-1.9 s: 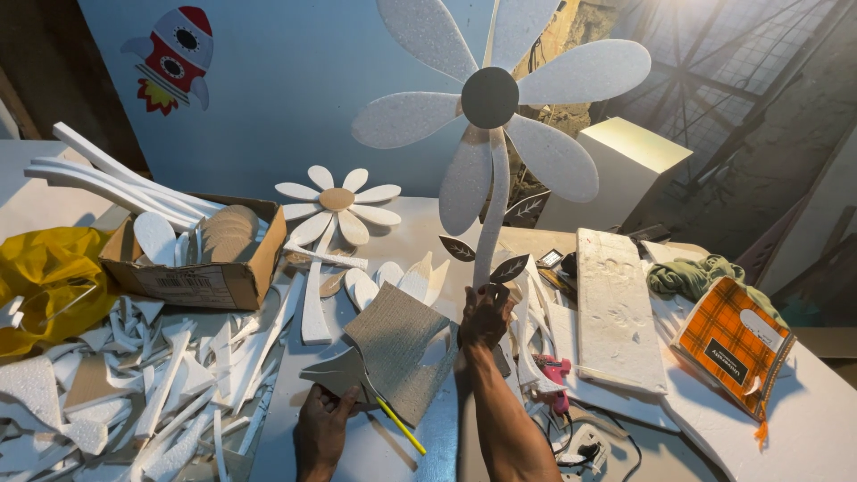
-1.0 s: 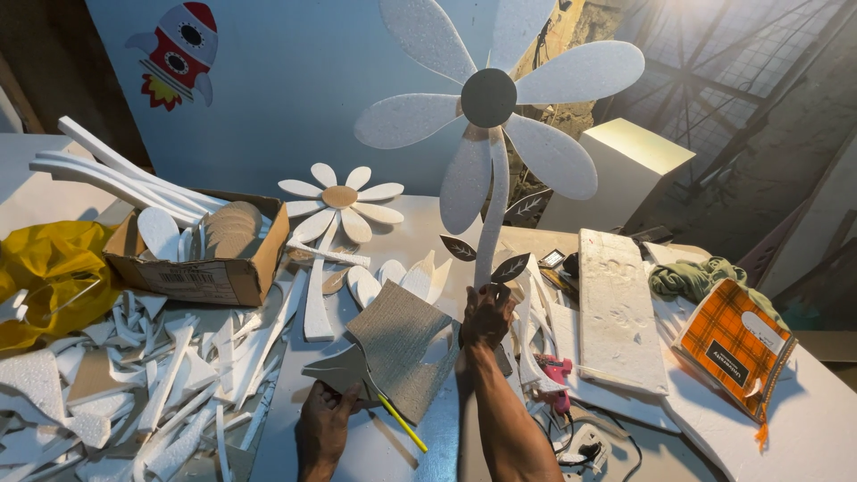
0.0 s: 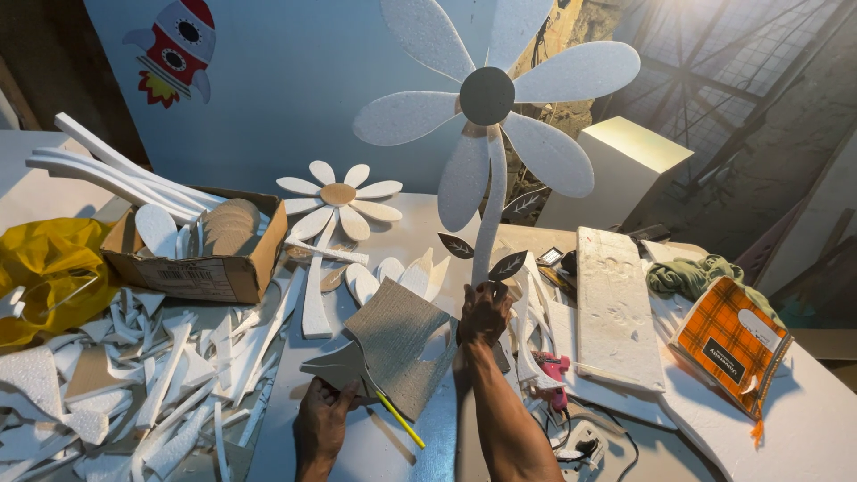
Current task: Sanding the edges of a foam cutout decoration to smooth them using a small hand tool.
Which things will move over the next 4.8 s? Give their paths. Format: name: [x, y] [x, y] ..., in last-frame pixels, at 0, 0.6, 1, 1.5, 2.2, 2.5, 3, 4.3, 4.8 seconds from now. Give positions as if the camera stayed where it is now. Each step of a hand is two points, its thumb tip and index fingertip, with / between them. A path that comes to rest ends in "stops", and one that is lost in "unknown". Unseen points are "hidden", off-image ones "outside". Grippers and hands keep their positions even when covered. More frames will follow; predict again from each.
large white foam flower with stem and leaves: [487, 112] [486, 114] [486, 114] [485, 115] [480, 120] [479, 137] [474, 169] [473, 196] [466, 209]

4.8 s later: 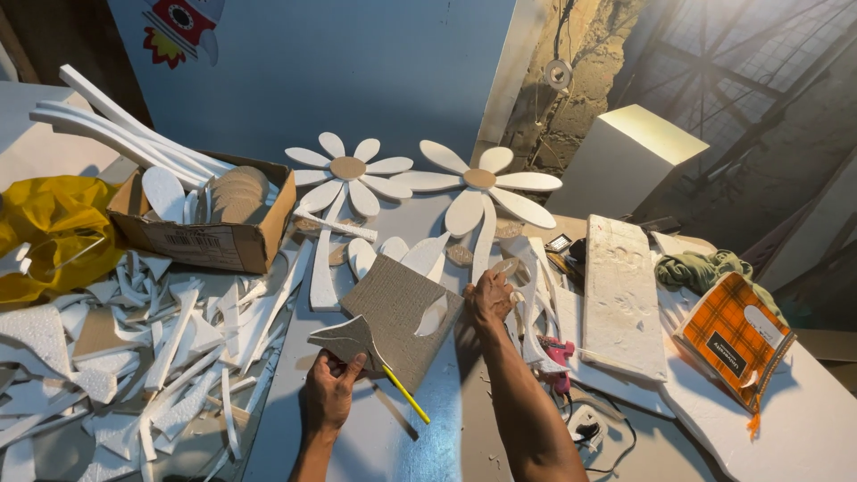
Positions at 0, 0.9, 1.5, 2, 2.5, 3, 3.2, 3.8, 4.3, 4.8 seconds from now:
large white foam flower with stem and leaves: [479, 189] [459, 204] stops
small gray-brown foam leaf cutout: [347, 340] [345, 341] [345, 338] [346, 340] [345, 337] [343, 341] [337, 348] [338, 347] [320, 356] [327, 354]
yellow-handled craft knife: [399, 387] [387, 379] [382, 376] [380, 363] [381, 371] [382, 385] [376, 380] [409, 357] [361, 343] [343, 297]
left hand: [362, 355]/[349, 360] [359, 357]/[348, 358] [358, 353]/[346, 358] [362, 355]/[349, 357] [358, 355]/[344, 364] [360, 351]/[346, 360] [358, 354]/[344, 364] [354, 353]/[347, 353] [332, 366]/[330, 366] [345, 359]/[340, 357]
right hand: [470, 284]/[484, 284] [383, 401]/[387, 379] [391, 392]/[387, 387] [389, 379]/[387, 375] [392, 390]/[389, 389] [391, 404]/[389, 401] [384, 398]/[382, 392] [416, 378]/[412, 371] [354, 366]/[367, 358] [345, 308]/[344, 290]

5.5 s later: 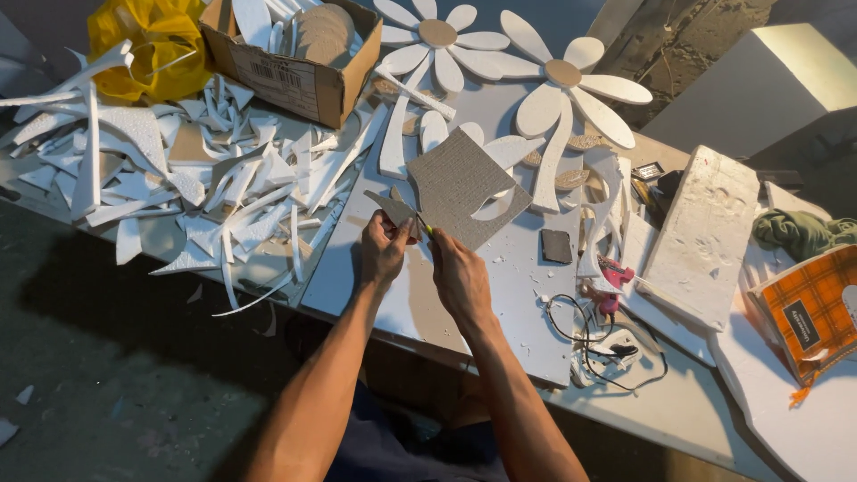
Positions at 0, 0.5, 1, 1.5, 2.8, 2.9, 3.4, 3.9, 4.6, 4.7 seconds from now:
small gray-brown foam leaf cutout: [396, 210] [398, 210] [397, 209] [398, 210] [391, 218] [394, 218] [438, 245] [419, 226] [412, 215] [410, 213]
yellow-handled craft knife: [427, 228] [431, 235] [428, 233] [426, 235] [465, 236] [450, 228] [466, 202] [448, 171] [433, 217] [432, 218]
left hand: [413, 214]/[404, 220] [415, 216]/[407, 220] [414, 216]/[406, 221] [413, 216]/[404, 221] [400, 223]/[387, 217] [399, 218]/[394, 212] [412, 218]/[426, 231] [411, 221]/[418, 214] [404, 212]/[409, 201] [406, 212]/[410, 201]
right hand: [432, 245]/[428, 239] [438, 251]/[434, 252] [433, 248]/[430, 249] [431, 251]/[429, 251] [465, 243]/[460, 242] [444, 227]/[435, 237] [450, 217]/[452, 223] [453, 173]/[443, 173] [440, 218]/[432, 215] [434, 221]/[428, 221]

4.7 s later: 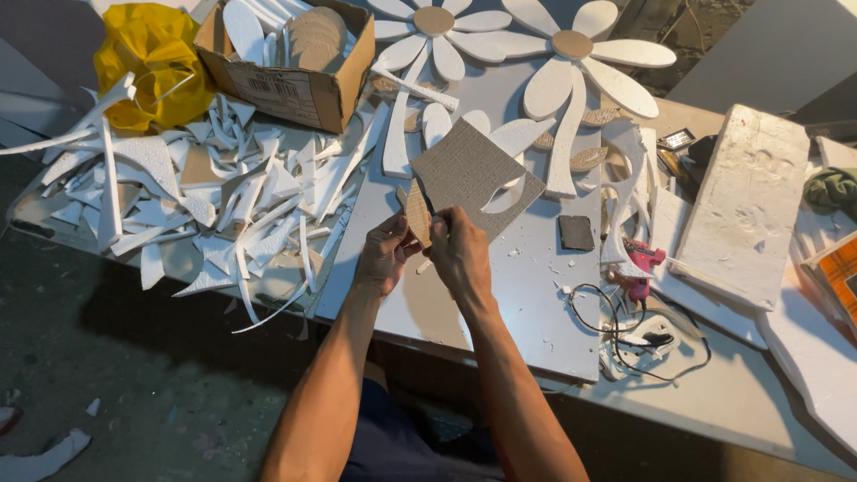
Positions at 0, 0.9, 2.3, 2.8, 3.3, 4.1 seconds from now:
yellow-handled craft knife: [437, 218] [426, 209] [422, 223] [422, 234] [424, 243] [433, 256]
right hand: [438, 222]/[434, 222] [427, 222]/[425, 218] [419, 229]/[423, 235] [423, 244]/[428, 251] [429, 256]/[431, 262] [423, 210]/[418, 212]

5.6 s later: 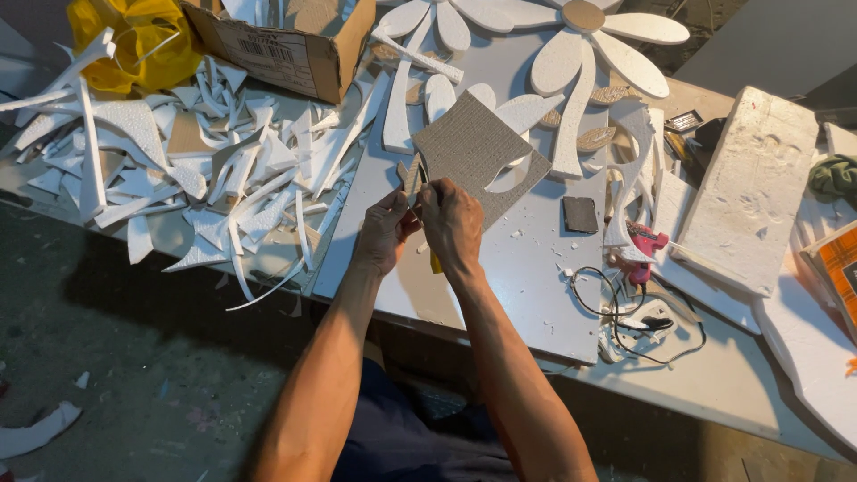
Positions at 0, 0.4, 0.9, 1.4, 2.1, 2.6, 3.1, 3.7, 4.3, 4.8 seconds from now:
yellow-handled craft knife: [431, 234] [435, 241] [429, 206] [429, 211] [434, 233] [452, 214] [427, 193] [425, 212] [430, 216] [433, 219]
right hand: [430, 190]/[421, 193] [427, 198]/[422, 201] [428, 207]/[425, 213] [428, 215]/[428, 221] [437, 235]/[435, 240] [455, 217]/[447, 220] [427, 198]/[426, 202] [427, 229]/[430, 228] [414, 205]/[418, 190] [422, 219]/[424, 215]

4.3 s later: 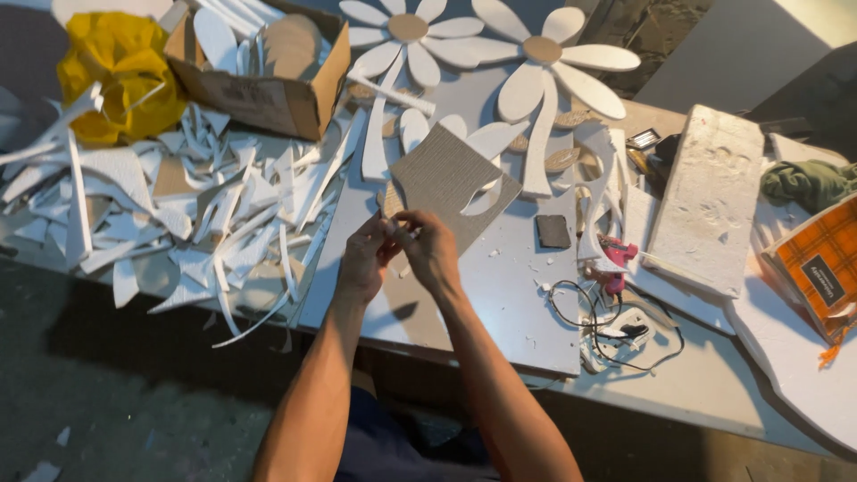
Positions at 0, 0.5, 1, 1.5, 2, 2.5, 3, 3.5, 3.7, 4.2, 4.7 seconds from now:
right hand: [392, 230]/[396, 216] [401, 243]/[403, 240] [475, 249]/[478, 232] [421, 246]/[429, 233] [420, 257]/[418, 258] [420, 256]/[419, 260] [423, 255]/[419, 259] [415, 262]/[412, 259] [418, 266]/[417, 264] [426, 258]/[425, 257] [422, 264]/[417, 261]

